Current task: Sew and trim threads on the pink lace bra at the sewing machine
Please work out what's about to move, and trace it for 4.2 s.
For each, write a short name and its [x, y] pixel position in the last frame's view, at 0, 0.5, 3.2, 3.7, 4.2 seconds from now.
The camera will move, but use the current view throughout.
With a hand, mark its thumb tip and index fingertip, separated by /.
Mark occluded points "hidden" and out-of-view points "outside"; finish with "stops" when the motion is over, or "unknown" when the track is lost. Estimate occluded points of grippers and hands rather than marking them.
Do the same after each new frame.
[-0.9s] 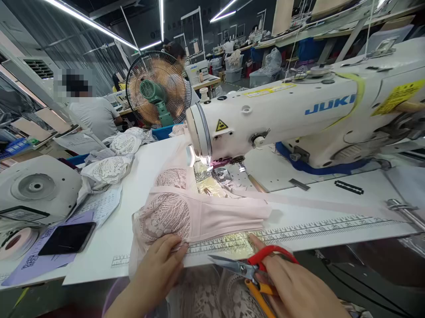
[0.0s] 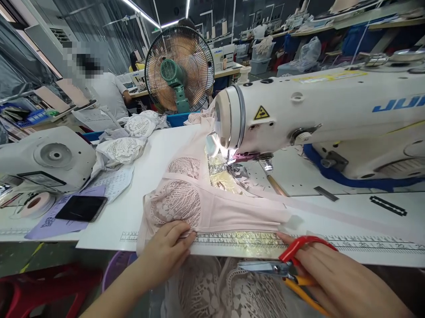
red and yellow handled scissors: [286, 269] [284, 269] hidden hidden [276, 261]
left hand: [186, 244]/[195, 236] [185, 245]/[196, 235] [195, 236]/[198, 229] [191, 235]/[193, 236] [191, 235]/[198, 230]
right hand: [313, 266]/[281, 248] [316, 270]/[295, 271] unknown

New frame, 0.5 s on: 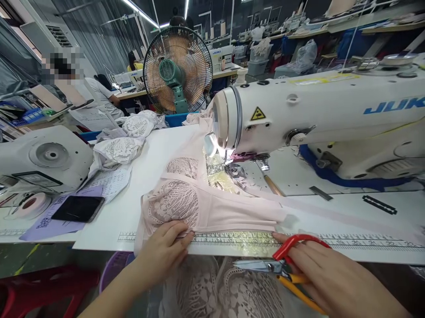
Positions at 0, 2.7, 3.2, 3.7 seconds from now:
red and yellow handled scissors: [280, 268] hidden hidden [272, 259]
left hand: [183, 244]/[193, 234] [193, 235]/[196, 229] [189, 235]/[191, 236] [189, 234]/[196, 230]

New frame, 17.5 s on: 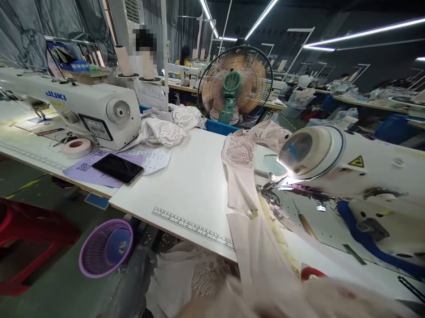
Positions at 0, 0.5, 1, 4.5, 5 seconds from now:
pink lace bra: hidden [235, 286] outside outside outside

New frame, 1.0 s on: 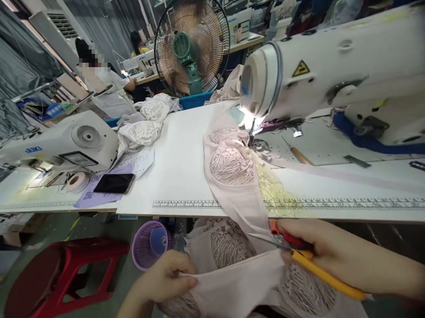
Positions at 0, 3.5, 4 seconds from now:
pink lace bra: [232, 287] [287, 303] [280, 291]
left hand: [198, 278]/[191, 289] [297, 306]/[268, 279] [232, 265]/[236, 263]

